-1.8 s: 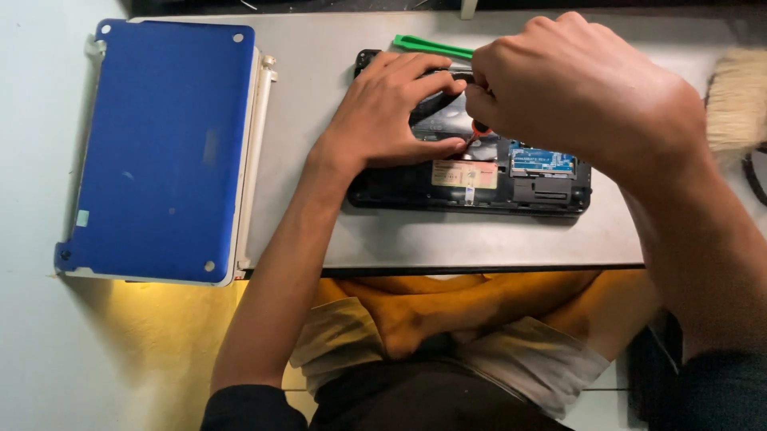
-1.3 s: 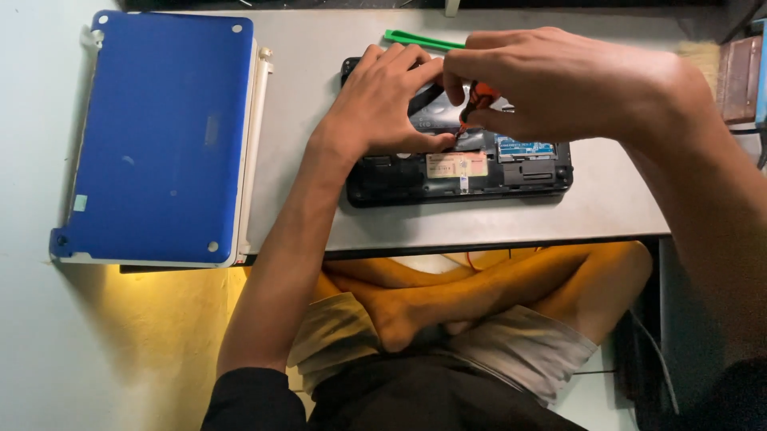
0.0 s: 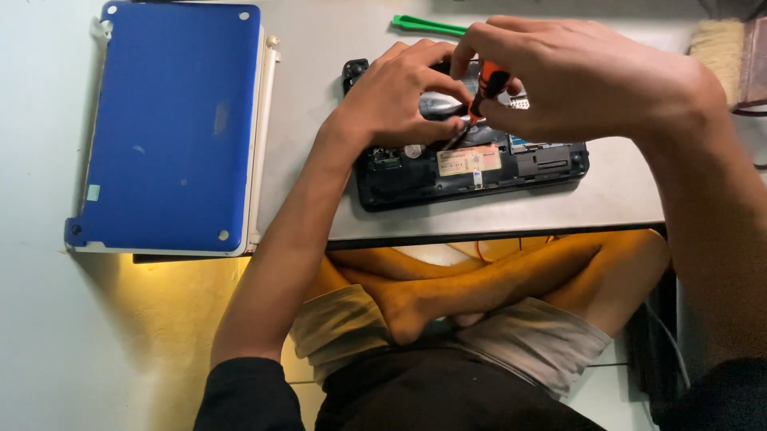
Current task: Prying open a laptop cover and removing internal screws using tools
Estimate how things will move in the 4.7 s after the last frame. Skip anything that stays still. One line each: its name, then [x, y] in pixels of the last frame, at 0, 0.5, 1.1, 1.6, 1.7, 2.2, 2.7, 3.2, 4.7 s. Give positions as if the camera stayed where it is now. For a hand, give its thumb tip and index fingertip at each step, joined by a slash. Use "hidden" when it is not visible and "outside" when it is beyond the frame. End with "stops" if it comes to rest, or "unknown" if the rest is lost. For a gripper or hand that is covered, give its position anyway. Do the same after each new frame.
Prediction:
left hand: [467, 126]/[471, 109] [447, 99]/[458, 102] [461, 140]/[469, 115] stops
right hand: [476, 109]/[474, 68] [461, 82]/[494, 66] [478, 79]/[488, 64] [475, 78]/[490, 55] [474, 96]/[489, 60] [464, 95]/[491, 63] [455, 96]/[488, 79] [469, 108]/[482, 68] [472, 87]/[480, 59]

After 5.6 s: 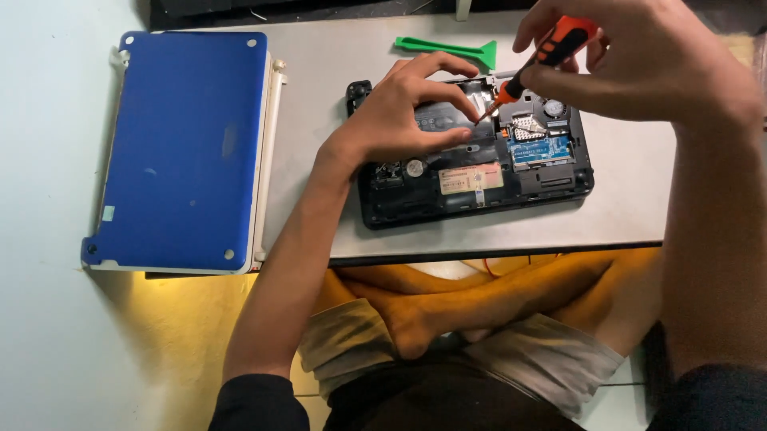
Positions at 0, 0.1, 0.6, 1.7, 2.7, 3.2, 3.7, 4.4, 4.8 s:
orange and black screwdriver: [545, 57] [547, 43] [520, 56] [533, 48] [510, 40] [550, 25] [562, 35] [565, 31] [555, 20]
tiny black screw: hidden [476, 102] [446, 51] [368, 44] stops
left hand: [470, 134]/[470, 127] [472, 110]/[468, 108] [445, 56]/[440, 57] [356, 35]/[365, 34] [383, 41]/[368, 73] [424, 51]/[400, 74] [472, 135]/[465, 129] [409, 63]/[402, 73] [343, 66]/[366, 77]
right hand: [530, 77]/[525, 48] [527, 55]/[530, 33] [512, 59]/[509, 44] [536, 52]/[521, 34] [536, 51]/[516, 17] [574, 1]/[561, 13] outside/[617, 10] outside outside

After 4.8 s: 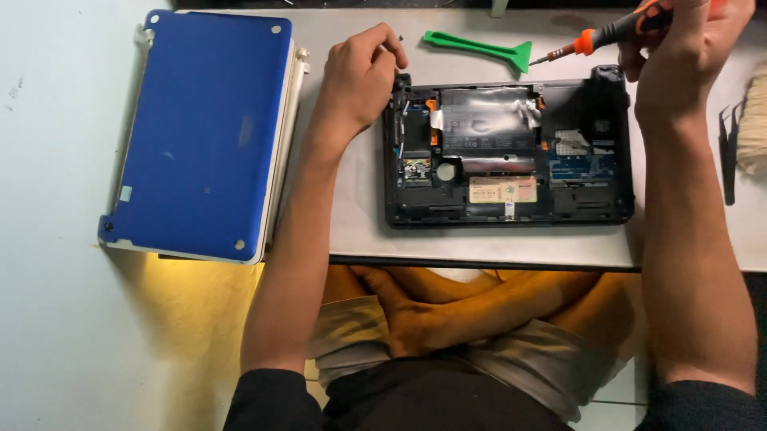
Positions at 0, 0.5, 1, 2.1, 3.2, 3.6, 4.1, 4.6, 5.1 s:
orange and black screwdriver: [614, 31] [602, 31] [464, 36] [443, 29] [432, 36] [427, 39] [424, 27] stops
left hand: [382, 60]/[404, 74] [380, 58]/[410, 66] [409, 68]/[423, 63] [412, 26]/[426, 40] outside/[460, 5] outside outside/[437, 27] outside/[447, 17] [423, 26]/[433, 60]
right hand: outside outside outside/[474, 9] [432, 15]/[442, 11] [410, 17]/[447, 16] [403, 30]/[429, 19] [423, 41]/[430, 21] [414, 49]/[425, 19] [400, 20]/[463, 9]

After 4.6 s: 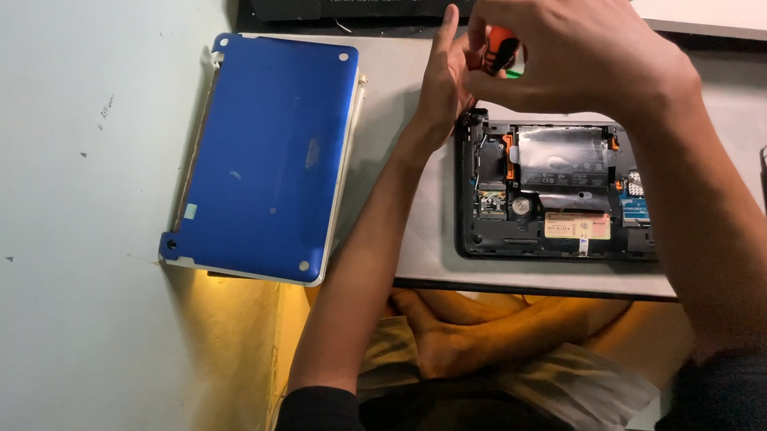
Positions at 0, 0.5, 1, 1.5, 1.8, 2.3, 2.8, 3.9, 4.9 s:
orange and black screwdriver: [499, 53] [495, 56] [502, 54] [498, 51] [503, 61] [475, 55] [492, 51] [518, 42] hidden
left hand: [451, 13]/[507, 49] [488, 58]/[492, 89] [493, 56]/[485, 95] [489, 45]/[494, 91] [493, 57]/[496, 107] [435, 18]/[474, 32] [419, 11]/[462, 51] [456, 22]/[473, 56] [443, 68]/[447, 62]
right hand: [482, 80]/[493, 52] [472, 52]/[532, 43] [482, 54]/[521, 38] [498, 75]/[487, 37] [476, 56]/[512, 38] [457, 68]/[478, 41] [480, 64]/[493, 45] [517, 38]/[533, 23] unknown

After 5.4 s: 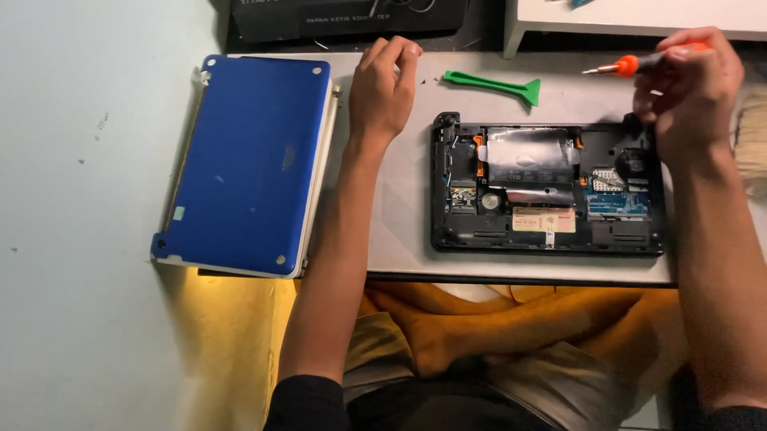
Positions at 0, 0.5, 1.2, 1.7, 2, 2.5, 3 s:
orange and black screwdriver: [650, 62] [677, 76] [722, 92] [724, 92] [717, 100] [690, 96] [673, 98]
black laptop with exposed internals: [546, 188] [523, 195] [542, 196] [548, 194] [540, 193] [533, 196] [529, 198]
left hand: [412, 52]/[420, 63] [556, 182]/[549, 120] [614, 169]/[618, 134] [579, 136]/[566, 123] [595, 167]/[597, 127] [592, 169]/[590, 135] [594, 171]/[586, 136]
right hand: [668, 57]/[668, 54] [704, 57]/[706, 58] [732, 71]/[737, 80] [730, 75]/[735, 79] [726, 81]/[731, 82] [661, 94]/[690, 83] [650, 111]/[675, 91]

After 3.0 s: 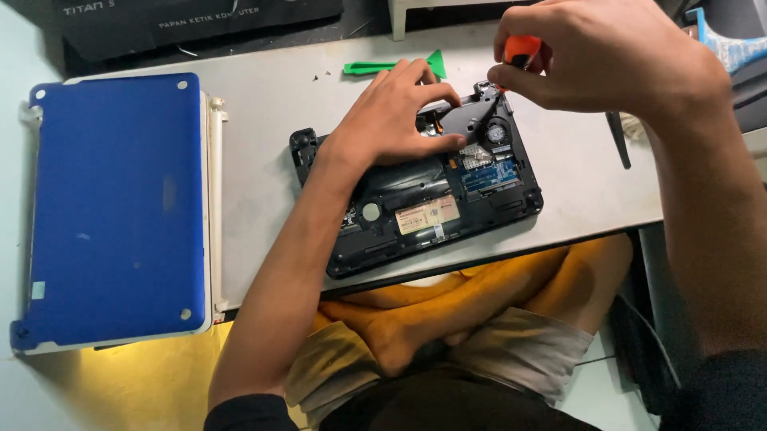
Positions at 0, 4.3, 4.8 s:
left hand: [466, 143]/[456, 108] [416, 55]/[421, 72] [429, 57]/[427, 73]

